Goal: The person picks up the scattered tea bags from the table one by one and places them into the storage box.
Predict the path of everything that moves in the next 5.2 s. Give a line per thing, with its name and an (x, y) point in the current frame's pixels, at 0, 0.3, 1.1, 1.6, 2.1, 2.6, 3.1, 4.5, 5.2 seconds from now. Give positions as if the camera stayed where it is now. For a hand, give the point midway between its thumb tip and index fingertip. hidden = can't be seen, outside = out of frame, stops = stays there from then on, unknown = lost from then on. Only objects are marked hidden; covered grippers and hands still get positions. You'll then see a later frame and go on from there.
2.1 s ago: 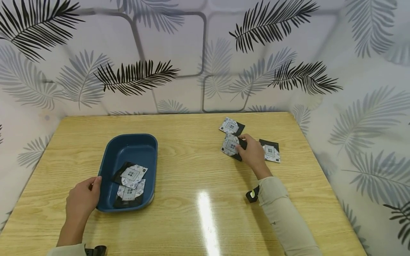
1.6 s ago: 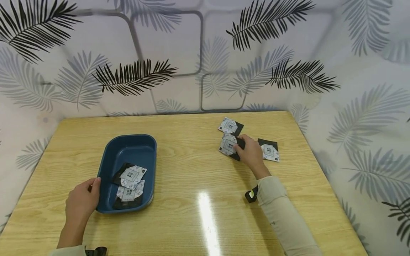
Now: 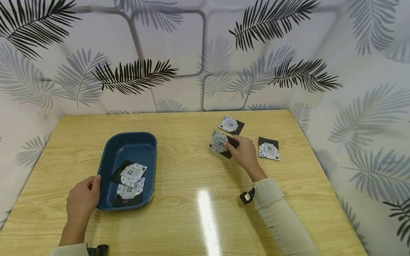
black and white tea bag packet: (222, 144) (221, 143) (216, 141) (211, 140) (205, 140) (196, 138) (182, 138) (146, 146) (134, 158)
right hand: (225, 141) (225, 139) (218, 139) (214, 138) (209, 137) (200, 136) (187, 135) (155, 142) (144, 153)

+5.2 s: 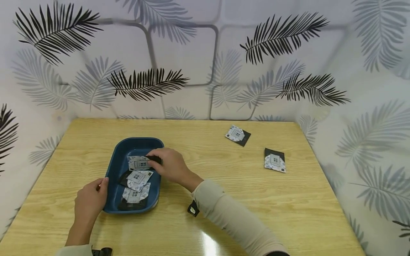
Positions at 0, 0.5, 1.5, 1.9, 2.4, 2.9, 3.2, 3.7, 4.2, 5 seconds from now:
black and white tea bag packet: (142, 163) (143, 165) (141, 175) (141, 174) (143, 177) stops
right hand: (152, 158) (152, 159) (151, 166) (151, 163) (154, 161) (172, 151) (180, 148) (190, 149) (200, 148) (218, 146)

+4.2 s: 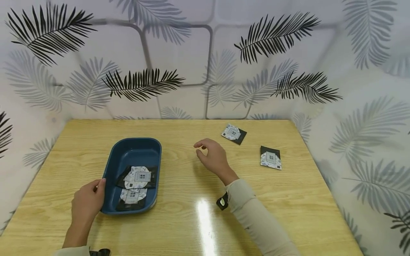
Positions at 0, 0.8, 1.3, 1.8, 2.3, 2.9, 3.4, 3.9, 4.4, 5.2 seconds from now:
black and white tea bag packet: (270, 158) (270, 158) (270, 158) (270, 158) (270, 158) (270, 158) (270, 158) (270, 155) (268, 154) (270, 148)
right hand: (197, 147) (215, 145) (227, 146) (236, 145) (246, 144) (259, 149) (262, 151) (268, 154) (267, 156) (270, 146)

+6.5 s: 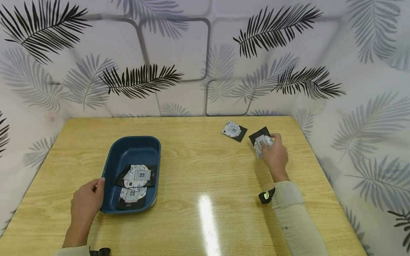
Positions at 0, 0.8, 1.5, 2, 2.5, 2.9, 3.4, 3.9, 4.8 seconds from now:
black and white tea bag packet: (261, 142) (256, 139) (254, 137) (248, 138) (247, 136) (242, 134) (239, 133) (234, 128) (227, 128)
right hand: (263, 138) (258, 138) (254, 135) (249, 136) (249, 135) (244, 133) (241, 132) (237, 128) (230, 128)

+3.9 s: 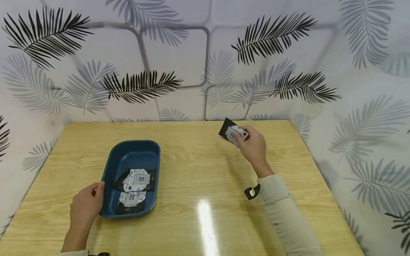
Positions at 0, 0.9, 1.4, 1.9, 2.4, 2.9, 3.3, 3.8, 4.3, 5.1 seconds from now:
black and white tea bag packet: (233, 132) (226, 132) (225, 134) (221, 134) (216, 134) (209, 137) (205, 137) (198, 137) (184, 137) (160, 146)
right hand: (236, 132) (229, 132) (227, 134) (225, 133) (220, 134) (213, 135) (210, 135) (202, 135) (190, 136) (168, 143)

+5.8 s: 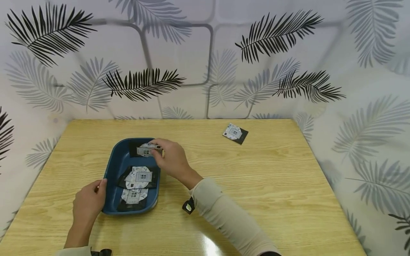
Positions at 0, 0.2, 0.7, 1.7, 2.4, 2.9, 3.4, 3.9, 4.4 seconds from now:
black and white tea bag packet: (145, 149) (142, 153) (138, 166) (143, 171) (144, 166) stops
right hand: (156, 146) (152, 147) (152, 156) (156, 161) (179, 144) (198, 137) (216, 131) (227, 129) (235, 128)

